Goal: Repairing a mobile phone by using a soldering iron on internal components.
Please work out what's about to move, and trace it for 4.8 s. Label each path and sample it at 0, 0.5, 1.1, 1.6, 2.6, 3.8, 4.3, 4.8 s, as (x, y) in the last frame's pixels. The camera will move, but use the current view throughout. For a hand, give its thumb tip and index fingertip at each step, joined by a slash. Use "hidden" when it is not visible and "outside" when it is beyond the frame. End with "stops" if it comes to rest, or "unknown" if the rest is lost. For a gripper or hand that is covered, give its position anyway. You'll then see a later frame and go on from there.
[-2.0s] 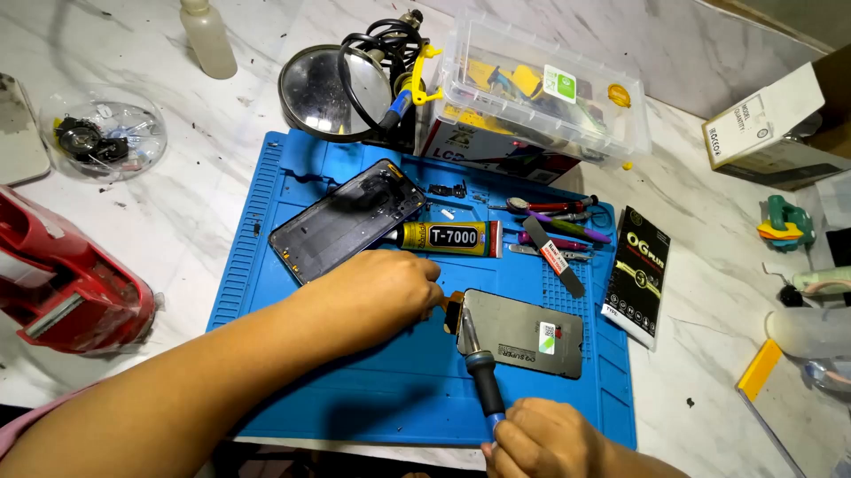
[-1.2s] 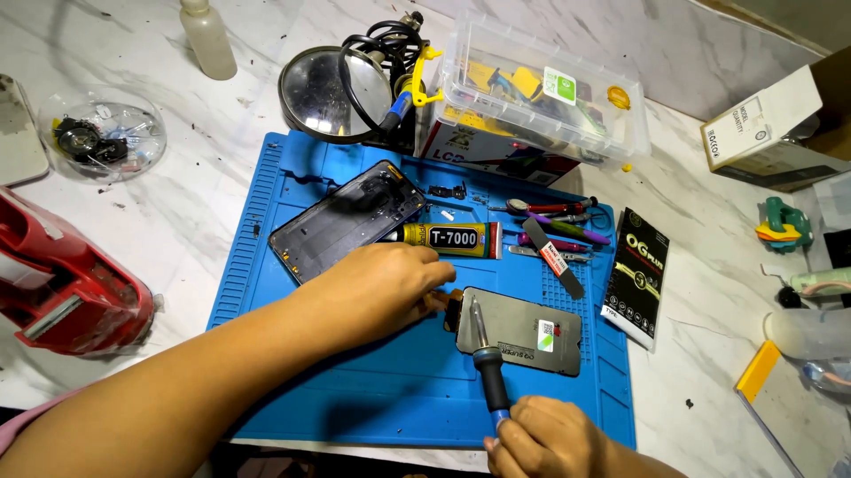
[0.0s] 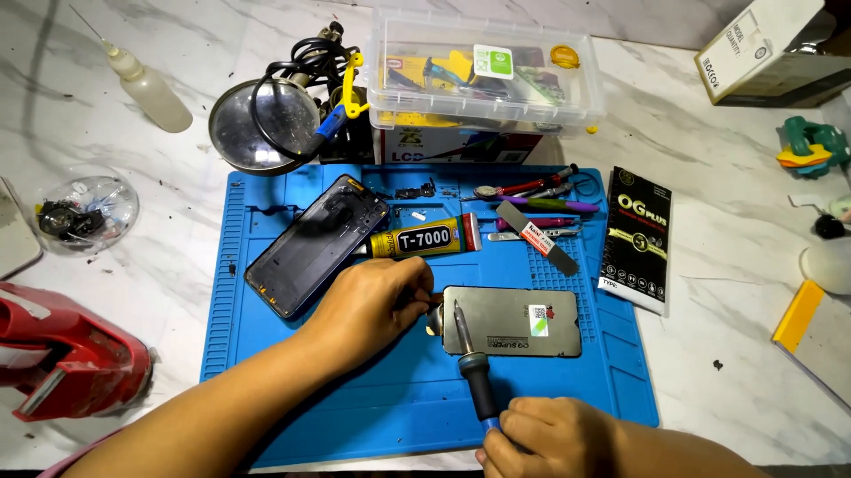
left hand: (419, 308)/(424, 293) (431, 311)/(424, 299) (423, 318)/(416, 303) stops

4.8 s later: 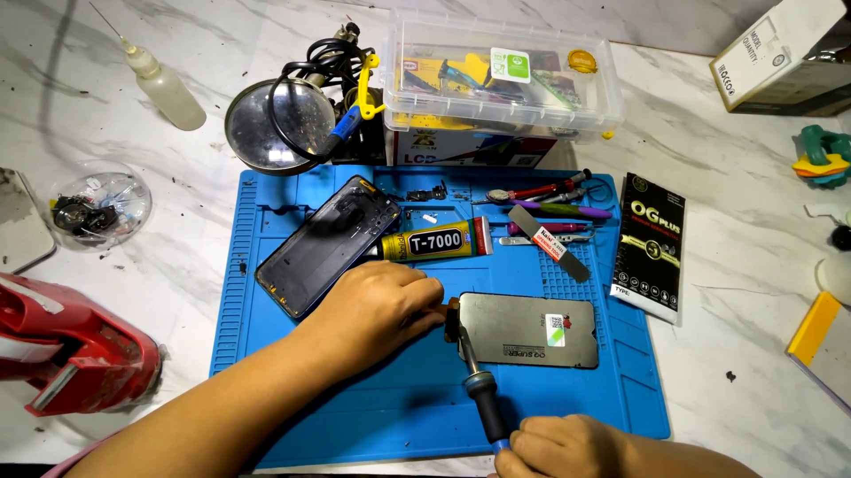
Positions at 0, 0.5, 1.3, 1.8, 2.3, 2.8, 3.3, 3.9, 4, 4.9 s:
soldering iron with blue and black handle: (491, 412) (491, 396) (486, 342) (488, 315) (488, 310) (485, 305) (484, 315) (484, 319) (485, 320) (484, 327)
phone display panel with orange flex cable: (528, 331) (525, 331) (461, 331) (466, 335) (463, 328) (451, 314) (460, 299) stops
left hand: (446, 315)/(420, 305) (442, 312)/(419, 303) (417, 287)/(410, 277) (411, 296)/(403, 285) (407, 301)/(403, 294) (415, 302)/(412, 294) (416, 301)/(413, 294) (416, 300)/(412, 294) stops
right hand: (493, 460)/(510, 458) (486, 455)/(500, 451) (454, 336)/(473, 331) (461, 299)/(480, 311) (463, 289)/(479, 309) (460, 286)/(482, 304) (456, 294)/(478, 314) (454, 300)/(476, 323) (455, 300)/(477, 324) (450, 306)/(473, 328)

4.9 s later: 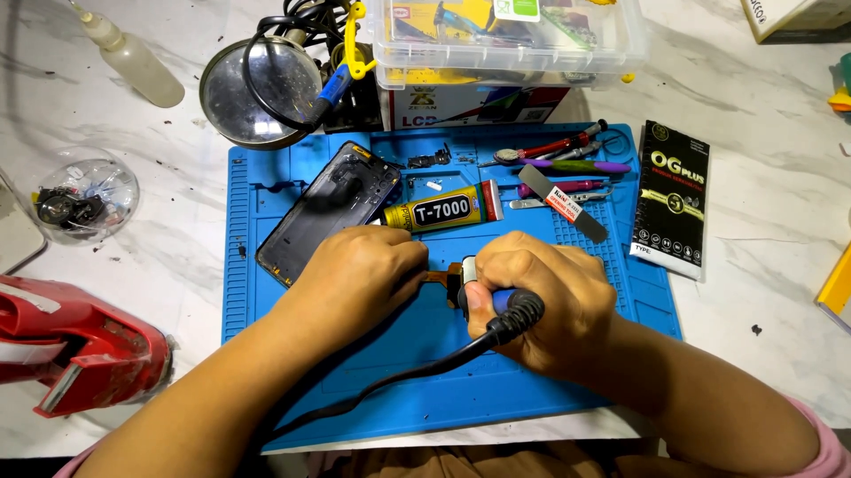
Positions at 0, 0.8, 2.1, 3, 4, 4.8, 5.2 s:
left hand: (418, 274)/(418, 266) (419, 273)/(421, 265) (418, 273)/(420, 266) (431, 274)/(398, 276) stops
right hand: (462, 280)/(488, 301) (464, 284)/(489, 306) (461, 280)/(487, 302) (475, 281)/(493, 286) (470, 276)/(489, 281) stops

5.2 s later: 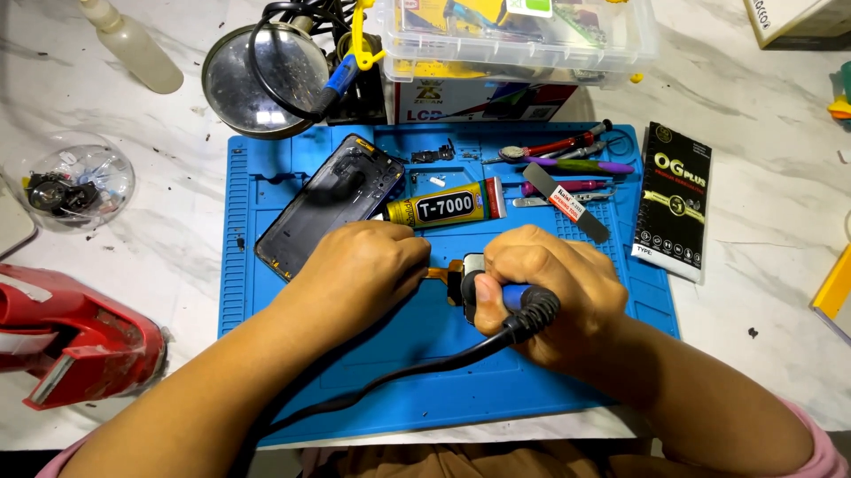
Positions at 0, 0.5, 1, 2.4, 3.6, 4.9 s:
soldering iron with blue and black handle: (511, 295) (512, 292) (512, 286) (517, 279) (519, 273) (520, 273)
phone display panel with orange flex cable: (473, 266) (474, 265) (473, 264) (478, 301) stops
right hand: (482, 272)/(496, 276) (482, 268)/(496, 273) (482, 263)/(497, 266) (491, 258)/(505, 261) (492, 253)/(510, 257) (495, 252)/(509, 255)

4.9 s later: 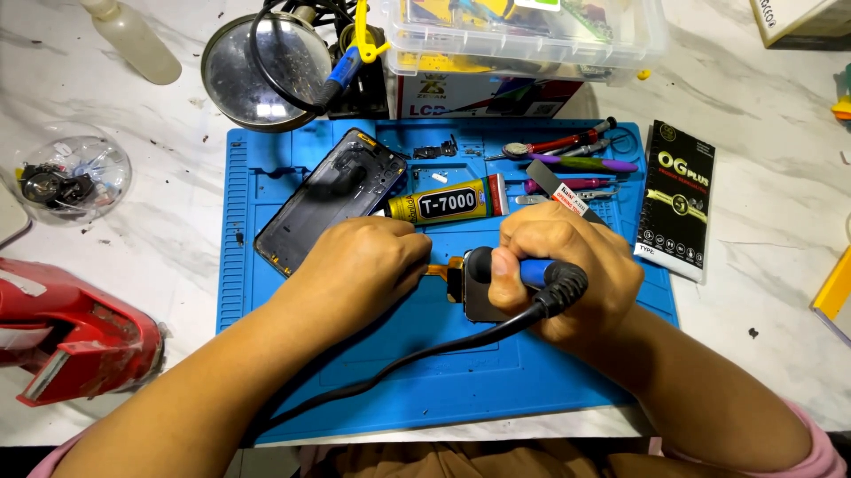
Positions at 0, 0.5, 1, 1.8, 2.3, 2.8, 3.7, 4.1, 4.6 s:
left hand: (430, 264)/(399, 267) (436, 268)/(403, 268) (444, 277)/(433, 275) (435, 282)/(405, 270) (435, 285)/(407, 275) stops

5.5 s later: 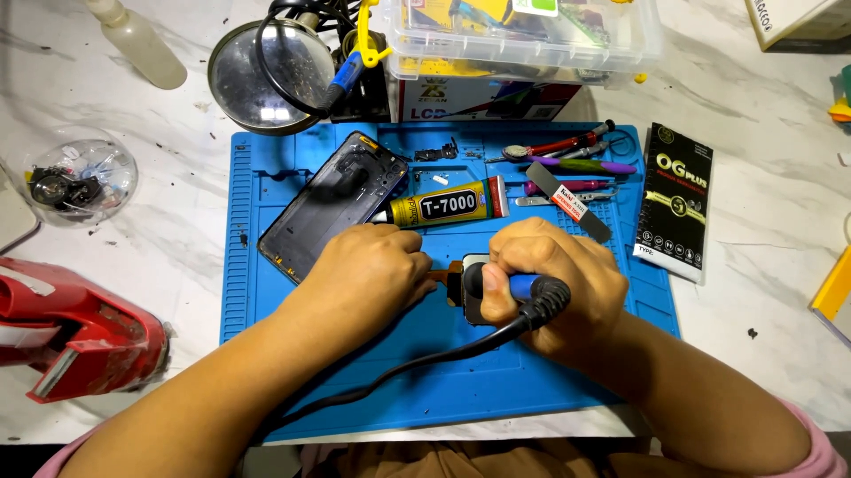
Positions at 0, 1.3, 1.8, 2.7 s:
soldering iron with blue and black handle: (516, 285) (519, 281) (520, 285) (512, 316)
phone display panel with orange flex cable: (475, 305) (475, 306) (476, 305) (474, 269)
right hand: (489, 262)/(502, 267) (491, 259)/(503, 265) (494, 264)/(506, 268) (485, 294)/(498, 292)

